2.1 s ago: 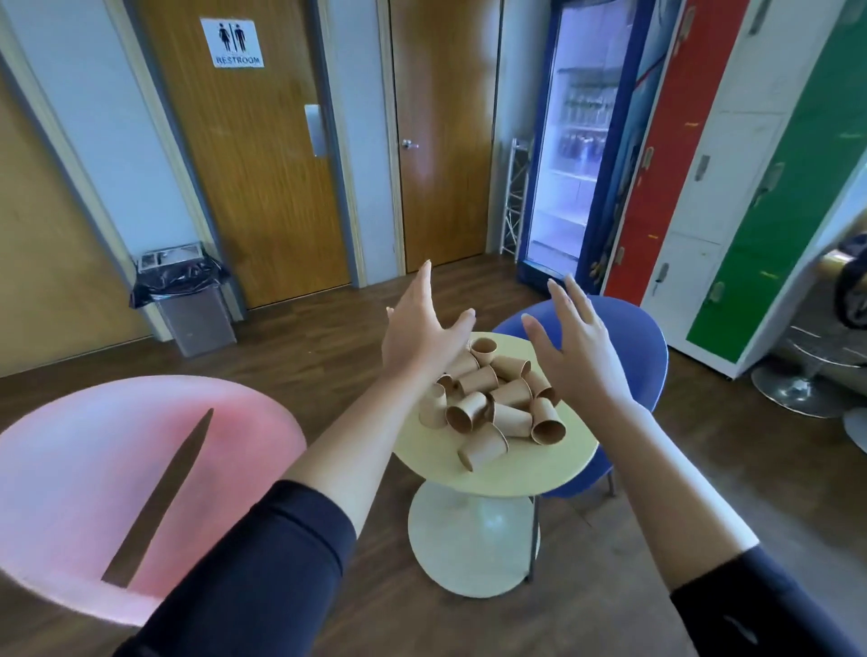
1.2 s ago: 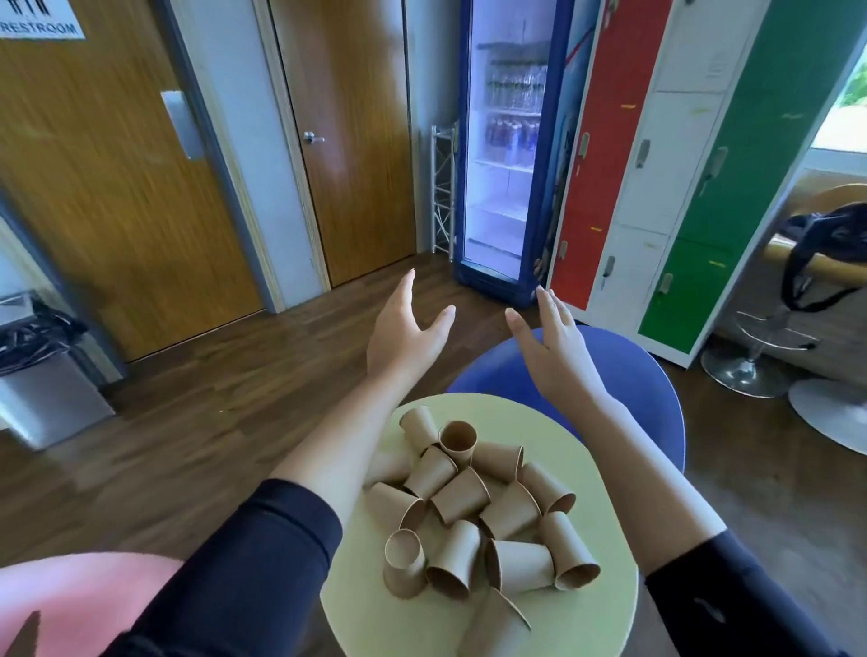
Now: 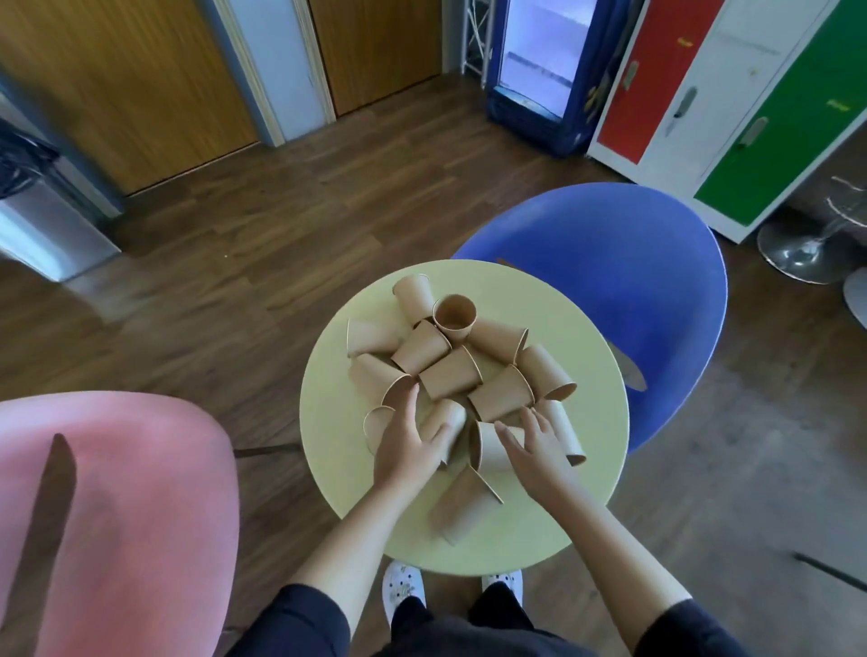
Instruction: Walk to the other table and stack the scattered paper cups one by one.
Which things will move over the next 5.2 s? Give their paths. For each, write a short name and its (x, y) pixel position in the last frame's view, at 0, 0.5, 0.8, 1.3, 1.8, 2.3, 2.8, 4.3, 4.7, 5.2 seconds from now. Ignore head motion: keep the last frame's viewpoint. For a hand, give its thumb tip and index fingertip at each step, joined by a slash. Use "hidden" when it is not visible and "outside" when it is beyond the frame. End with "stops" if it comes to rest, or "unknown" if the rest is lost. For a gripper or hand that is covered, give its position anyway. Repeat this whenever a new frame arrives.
brown paper cup: (465, 504) (465, 504) (465, 504) (472, 503) (465, 499) (470, 486) (449, 496) (499, 452) (514, 446) (515, 449)
brown paper cup: (493, 446) (493, 446) (489, 447) (482, 446) (490, 435) (500, 430) (471, 478) (498, 447) (509, 442) (509, 444)
brown paper cup: (562, 429) (562, 429) (562, 429) (562, 429) (562, 429) (562, 429) (562, 429) (554, 431) (575, 433) (571, 403)
left hand: (449, 419)/(414, 382) (496, 477)/(462, 427) (510, 528)/(470, 462) (476, 520)/(456, 465) (477, 525)/(455, 464) (497, 526)/(450, 457) (478, 518)/(461, 464) (523, 478)/(481, 420) (551, 463)/(493, 416) (548, 466)/(509, 421)
right hand: (499, 423)/(510, 412) (507, 435)/(526, 413) (497, 458)/(489, 411) (513, 503)/(481, 444) (490, 456)/(495, 401) (489, 467)/(523, 393) (471, 508)/(477, 442) (549, 448)/(575, 457) (583, 435)/(602, 432) (578, 419)/(580, 365)

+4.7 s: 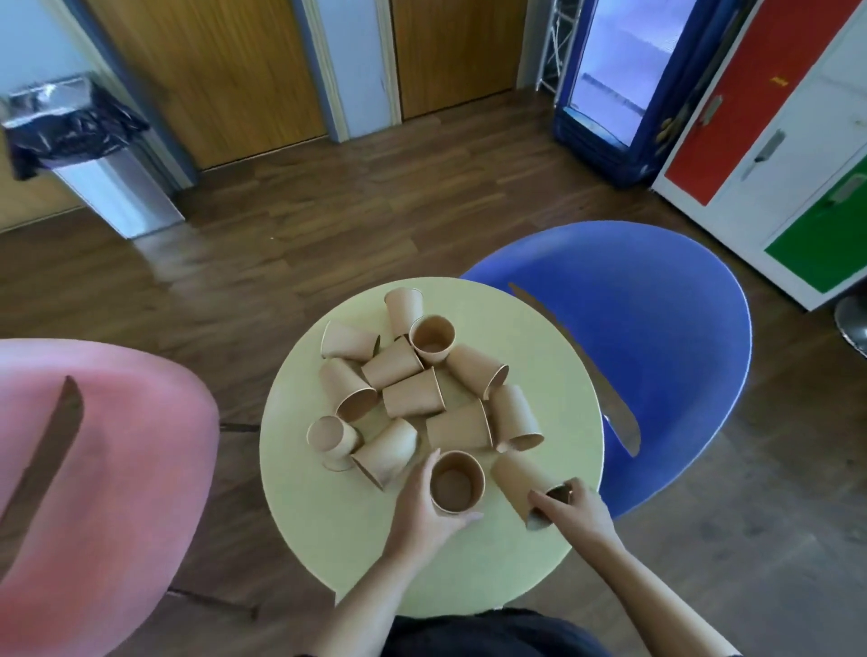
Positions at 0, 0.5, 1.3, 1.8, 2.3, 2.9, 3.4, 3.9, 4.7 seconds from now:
brown paper cup: (528, 489) (518, 459) (445, 487) (443, 488) (387, 517) (325, 547) (328, 537) hidden hidden
brown paper cup: (386, 452) (386, 452) (386, 452) (386, 452) (386, 452) (377, 468) (340, 457) (322, 525) (370, 512)
left hand: (483, 518)/(439, 452) (479, 520)/(451, 461) (474, 516)/(452, 459) (475, 518)/(452, 458) (413, 554)/(390, 492) (361, 579)/(328, 517) (361, 572)/(328, 510) (342, 571)/(333, 522) (375, 548)/(354, 492)
right hand: (529, 494)/(555, 496) (511, 479)/(532, 419) (440, 508)/(438, 446) (443, 507)/(437, 448) (405, 463)/(378, 420) (398, 502)/(367, 462) (330, 502)/(333, 426) (314, 569)/(317, 481) (382, 495)/(406, 450)

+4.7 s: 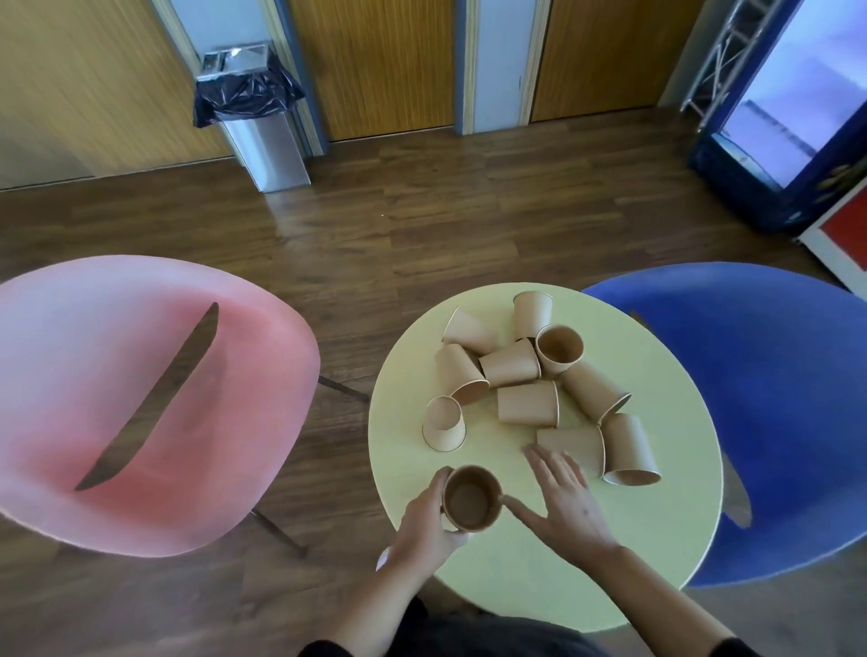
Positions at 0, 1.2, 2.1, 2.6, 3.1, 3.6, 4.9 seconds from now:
brown paper cup: (470, 499) (514, 482) hidden hidden hidden hidden hidden
brown paper cup: (574, 448) (562, 462) (524, 473) (506, 475) (507, 477) (518, 476) hidden
brown paper cup: (629, 450) (629, 450) (629, 450) (629, 450) (629, 450) (627, 448) (522, 474)
left hand: (474, 534)/(460, 475) (539, 514)/(503, 453) (533, 514)/(508, 462) (534, 507)/(513, 462) (533, 518)/(517, 462) (542, 517)/(508, 461) (527, 521)/(505, 453)
right hand: (504, 488)/(523, 451) (593, 512)/(576, 463) (523, 502)/(520, 447) (485, 469)/(495, 427) (511, 454)/(511, 417) (607, 467)/(641, 478) (513, 501)/(518, 426)

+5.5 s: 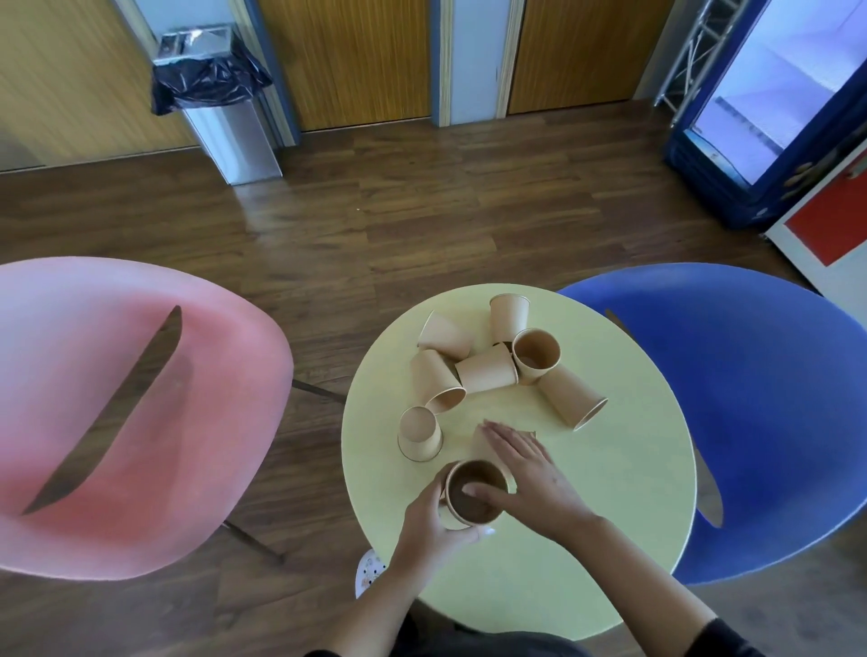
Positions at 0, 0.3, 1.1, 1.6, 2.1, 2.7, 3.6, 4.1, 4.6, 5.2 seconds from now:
brown paper cup: (475, 492) (431, 496) (403, 499) (390, 510) hidden hidden hidden hidden hidden hidden
brown paper cup: (496, 442) (494, 449) (452, 453) (405, 479) (403, 498) (381, 476) (382, 472) (396, 458) hidden hidden
brown paper cup: (419, 432) (419, 432) (419, 432) (419, 432) (419, 432) (419, 432) (447, 449) (448, 411) (390, 448) (397, 454)
left hand: (494, 538)/(470, 475) (452, 539)/(426, 480) (424, 544)/(398, 480) (423, 541)/(397, 476) (418, 544)/(398, 475) (399, 517)/(381, 465) (399, 513)/(381, 460) (412, 502)/(389, 442) (408, 497)/(393, 455) (410, 496)/(394, 444)
right hand: (467, 483)/(479, 417) (477, 460)/(506, 403) (449, 487)/(465, 415) (394, 519)/(395, 433) (391, 536)/(380, 463) (446, 410)/(454, 424) (449, 434)/(458, 456) (436, 432)/(465, 402) (394, 473)/(406, 434) (391, 479)/(399, 418)

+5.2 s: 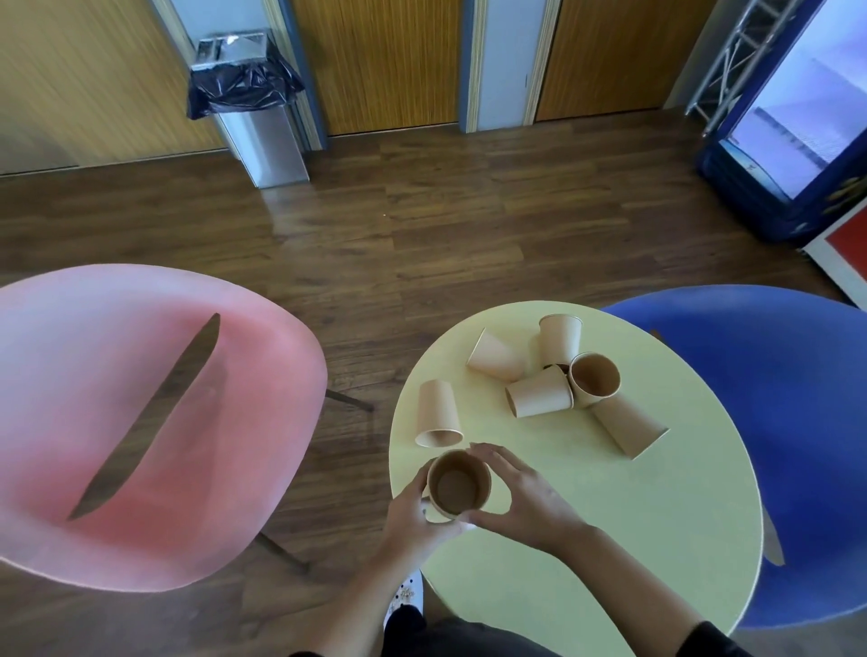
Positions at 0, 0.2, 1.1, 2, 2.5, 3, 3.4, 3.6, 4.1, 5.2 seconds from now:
brown paper cup: (458, 484) (449, 479) (425, 461) (454, 490) hidden hidden hidden hidden hidden hidden
brown paper cup: (438, 413) (438, 413) (452, 410) (478, 429) (471, 493) (476, 491) (539, 472) (564, 465) (578, 463) hidden
brown paper cup: (630, 424) (630, 424) (630, 424) (630, 424) (630, 424) (630, 424) (630, 424) (630, 424) (638, 425) (564, 517)
left hand: (473, 530)/(454, 473) (466, 525)/(446, 470) (449, 507)/(426, 446) (476, 536)/(448, 470) (459, 534)/(455, 498) (489, 545)/(469, 478) (542, 522)/(527, 458) (562, 515)/(550, 455) (580, 511)/(562, 447) (541, 557)/(539, 491)
right hand: (461, 515)/(464, 448) (470, 461)/(468, 417) (482, 417)/(433, 403) (462, 474)/(489, 390) (460, 533)/(483, 448) (486, 517)/(520, 439) (624, 440)/(678, 417) (628, 441)/(690, 413) (635, 446)/(666, 434) (550, 550)/(560, 469)

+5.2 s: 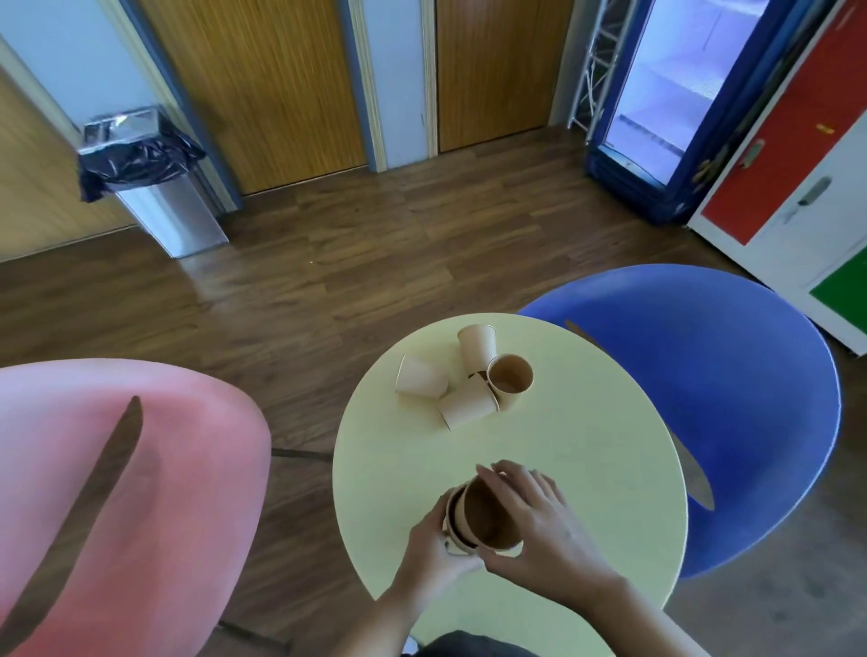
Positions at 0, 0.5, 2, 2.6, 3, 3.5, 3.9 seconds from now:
brown paper cup: (488, 513) (468, 518) (396, 446) (420, 528) hidden hidden hidden
brown paper cup: (421, 378) (421, 378) (384, 344) (416, 478) (430, 521) (430, 521) (442, 486)
left hand: (486, 559)/(472, 496) (482, 561)/(464, 496) (411, 483)/(386, 438) (433, 567)/(417, 513) (440, 573)/(421, 512) (445, 572)/(426, 512) (455, 535)/(437, 477)
right hand: (477, 548)/(477, 469) (446, 554)/(455, 468) (383, 366)/(399, 305) (404, 524)/(420, 428) (427, 567)/(426, 470) (429, 548)/(437, 470) (465, 396)/(487, 431)

